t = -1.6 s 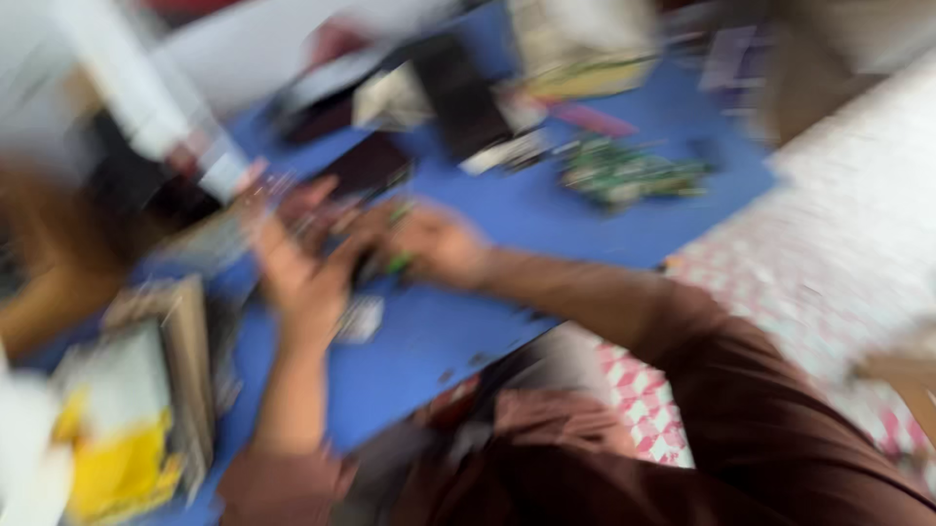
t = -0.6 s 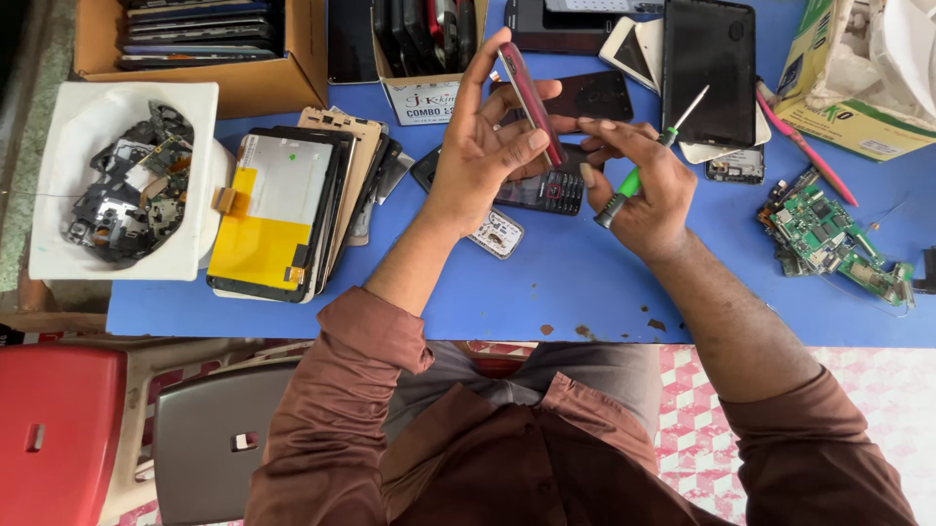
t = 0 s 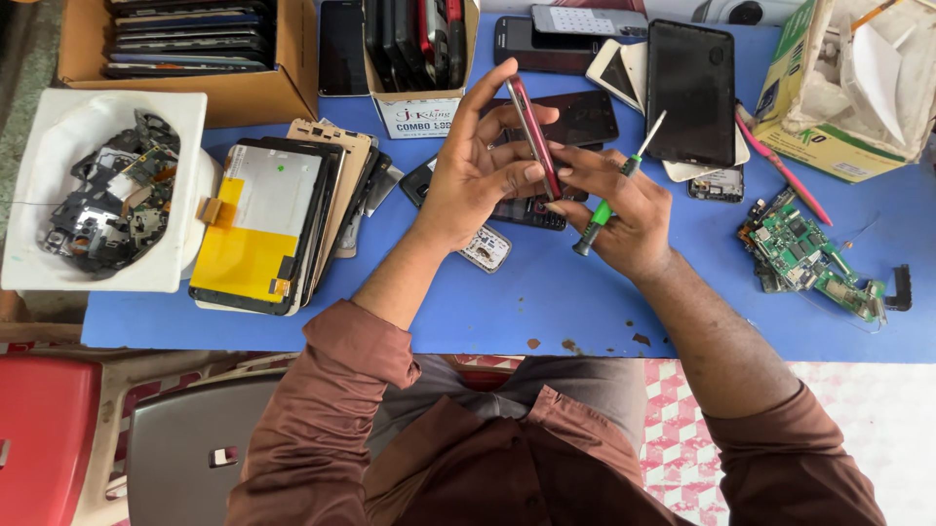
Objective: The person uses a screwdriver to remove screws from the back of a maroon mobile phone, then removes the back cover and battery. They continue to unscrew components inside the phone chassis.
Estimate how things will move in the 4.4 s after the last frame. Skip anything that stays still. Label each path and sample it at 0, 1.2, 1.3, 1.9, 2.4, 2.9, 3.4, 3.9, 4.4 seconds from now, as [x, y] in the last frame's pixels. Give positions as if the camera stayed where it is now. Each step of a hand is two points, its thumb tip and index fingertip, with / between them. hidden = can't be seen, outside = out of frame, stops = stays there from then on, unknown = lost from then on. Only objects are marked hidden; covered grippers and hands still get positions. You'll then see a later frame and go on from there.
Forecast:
maroon mobile phone: [534, 137] [530, 135] [530, 135] [527, 132] [527, 136] [515, 138] stops
green and black screwdriver: [619, 184] [624, 185] [622, 184] [617, 185] [618, 182] [642, 199] [607, 220] [614, 215] [586, 229]
left hand: [541, 168]/[507, 66] [531, 153]/[510, 77] [535, 156]/[510, 79] [545, 167]/[503, 77] [536, 159]/[502, 87] [514, 146]/[495, 88] [510, 140]/[486, 89] stops
right hand: [547, 208]/[570, 171] [553, 196]/[575, 169] [553, 196]/[574, 169] [558, 194]/[568, 167] [556, 194]/[566, 169] [653, 204]/[611, 159] [593, 201]/[582, 188] [601, 192]/[580, 189] [577, 205]/[562, 188]

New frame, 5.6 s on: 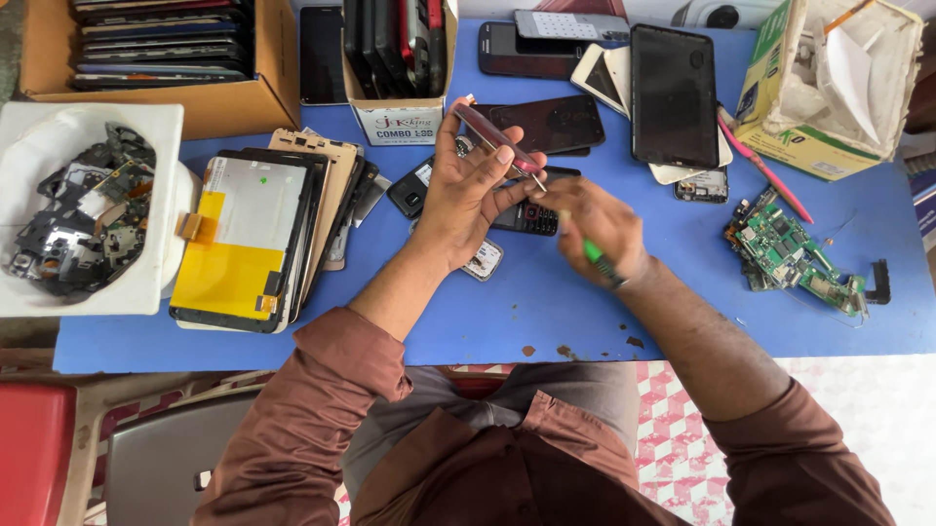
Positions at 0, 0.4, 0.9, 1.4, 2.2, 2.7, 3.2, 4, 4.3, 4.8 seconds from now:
green and black screwdriver: [576, 231] [607, 202] [572, 233] [566, 239] [567, 243] [570, 243] [576, 245] [584, 243] [594, 233] [616, 207]
left hand: [504, 150]/[465, 97] [504, 154]/[469, 94] [506, 151]/[465, 97] [508, 156]/[469, 97] [514, 174]/[476, 92] [517, 178]/[476, 92] [516, 176]/[473, 91] [505, 159]/[474, 92] [508, 158]/[474, 99] [519, 170]/[474, 101]
right hand: [561, 210]/[551, 191] [608, 181]/[559, 187] [561, 212]/[548, 194] [551, 223]/[541, 199] [552, 228]/[543, 203] [555, 225]/[549, 203] [566, 223]/[547, 208] [570, 220]/[552, 206] [567, 208]/[564, 198] [582, 195]/[557, 210]

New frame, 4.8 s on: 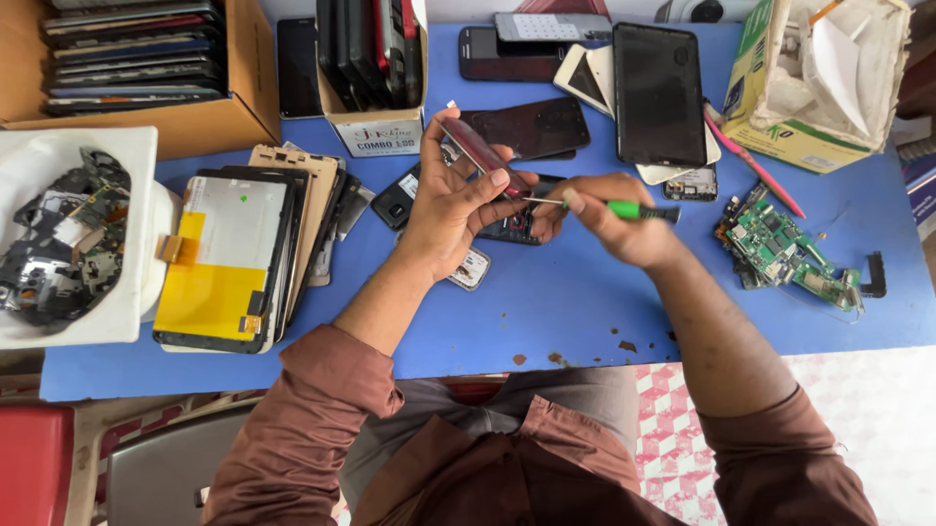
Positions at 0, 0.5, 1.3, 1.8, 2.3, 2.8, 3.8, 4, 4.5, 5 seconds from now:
maroon mobile phone: [486, 158] [480, 150] [475, 150] [490, 153] [496, 155] [505, 155] [497, 158] [488, 156] [494, 163] [494, 164]
green and black screwdriver: [601, 207] [578, 236] [550, 246] [604, 218] [605, 194] [586, 200] [599, 204] [593, 208] [591, 216] [623, 187]
left hand: [502, 175]/[454, 107] [500, 170]/[447, 103] [498, 170]/[438, 108] [490, 162]/[456, 100] [517, 180]/[457, 93] [525, 191]/[475, 99] [498, 168]/[471, 95] [489, 160]/[466, 101] [491, 159]/[473, 116] [474, 152]/[471, 114]
right hand: [566, 198]/[543, 213] [554, 215]/[535, 194] [539, 221]/[534, 191] [585, 197]/[587, 148] [553, 187]/[566, 167] [525, 220]/[543, 174] [537, 209]/[554, 176] [533, 215]/[550, 180] [532, 220]/[547, 197] [583, 181]/[609, 132]

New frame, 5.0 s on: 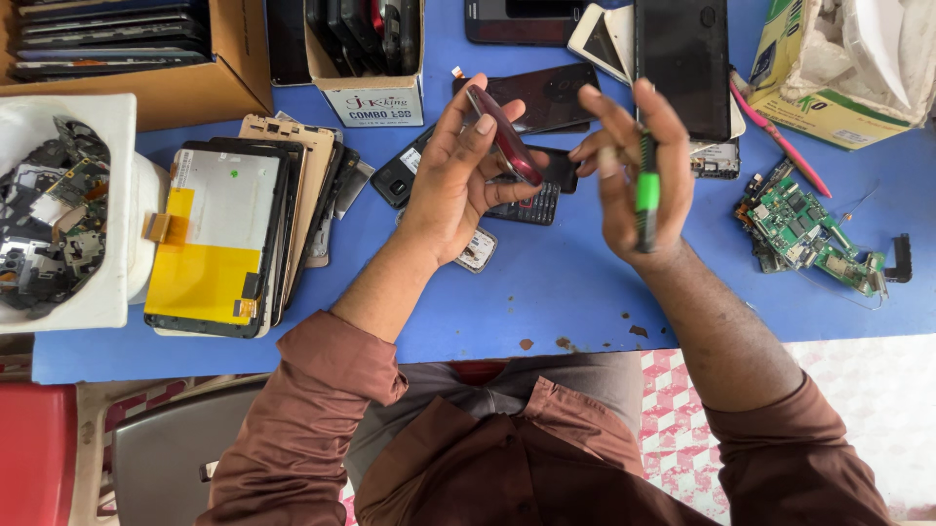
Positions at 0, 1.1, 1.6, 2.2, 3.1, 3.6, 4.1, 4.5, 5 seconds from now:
maroon mobile phone: [505, 134] [478, 124] [493, 124] stops
green and black screwdriver: [646, 161] [639, 130] [613, 106] [594, 148] [598, 199] [597, 201] [584, 213] stops
left hand: [484, 121]/[480, 78] [476, 123]/[451, 76] [487, 127]/[455, 68] [480, 124]/[450, 66] [500, 137]/[448, 68] [513, 150]/[445, 60] [511, 145]/[442, 63] stops
right hand: [603, 154]/[634, 99] [618, 111]/[618, 81] [636, 113]/[644, 63] [586, 154]/[583, 109] [559, 201]/[548, 169] [561, 201]/[545, 175] [557, 192]/[543, 161] stops

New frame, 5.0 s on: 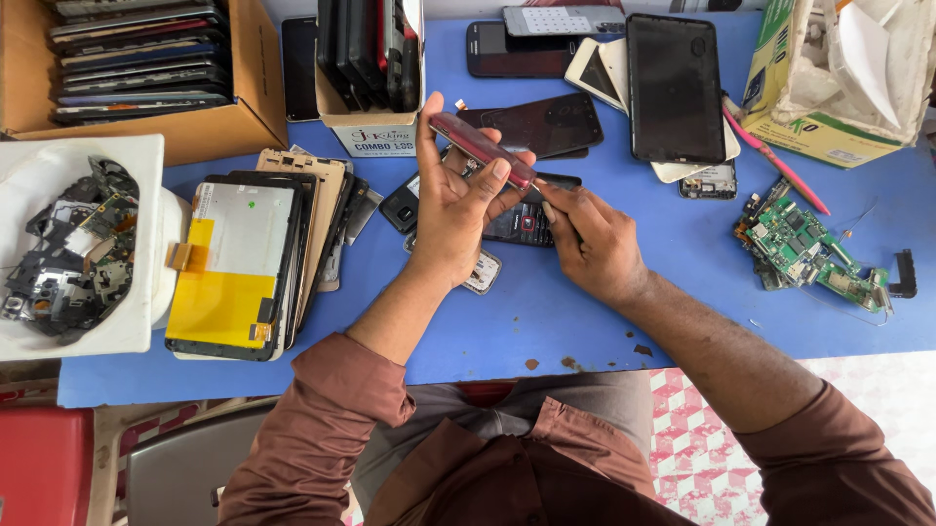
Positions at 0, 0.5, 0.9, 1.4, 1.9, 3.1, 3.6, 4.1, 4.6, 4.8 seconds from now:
maroon mobile phone: [483, 149] [483, 148] [482, 147] [481, 152] [483, 151] [482, 154] [483, 155] [485, 152] [496, 152] [499, 159]
green and black screwdriver: [576, 234] [576, 232] [577, 232] [572, 232] [574, 234] [576, 228] [570, 236] [572, 231] [602, 220] [648, 213]
left hand: [504, 166]/[437, 96] [506, 165]/[438, 94] [506, 166]/[439, 95] [498, 162]/[438, 103] [499, 162]/[443, 103] [506, 173]/[439, 103] [508, 172]/[439, 106] [516, 181]/[437, 106] [513, 185]/[451, 102] [505, 185]/[464, 106]
right hand: [550, 206]/[543, 181] [551, 206]/[543, 180] [552, 205]/[542, 178] [552, 207]/[542, 176] [553, 205]/[541, 178] [548, 210]/[537, 199] [547, 210]/[547, 185] [548, 205]/[543, 170] [572, 198]/[574, 168] [620, 197]/[639, 180]

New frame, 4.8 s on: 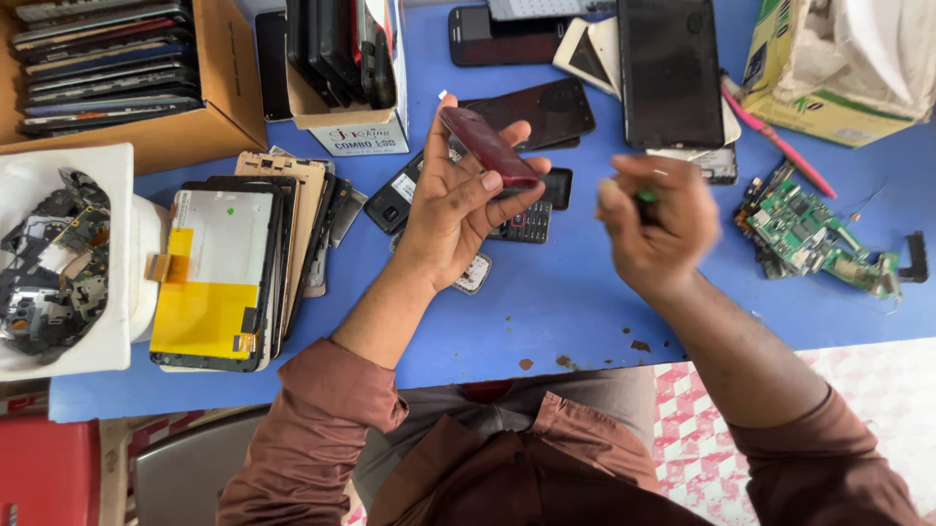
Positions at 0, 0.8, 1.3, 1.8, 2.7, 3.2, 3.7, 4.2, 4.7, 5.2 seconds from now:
maroon mobile phone: [488, 148] [492, 161] [486, 162] [491, 164] [501, 166] [485, 167] [485, 152] [496, 171] [474, 165] [430, 229]
green and black screwdriver: [645, 200] outside outside [929, 357] [881, 322] [780, 265] [706, 224] [651, 193] [651, 242] [627, 243]
left hand: [495, 176]/[450, 91] [504, 195]/[452, 103] [497, 198]/[445, 103] [497, 205]/[448, 104] [507, 215]/[464, 101] [504, 213]/[441, 106] [538, 196]/[445, 98] [544, 215]/[466, 116] [493, 205]/[439, 106] [464, 269]/[381, 180]
right hand: [616, 184]/[636, 166] [917, 358]/outside [926, 333]/outside [929, 293]/outside [873, 246]/[912, 196] [830, 171]/[836, 116] [694, 147]/[672, 108] [669, 178]/[644, 148] [669, 225]/[625, 217] [616, 249]/[623, 238]

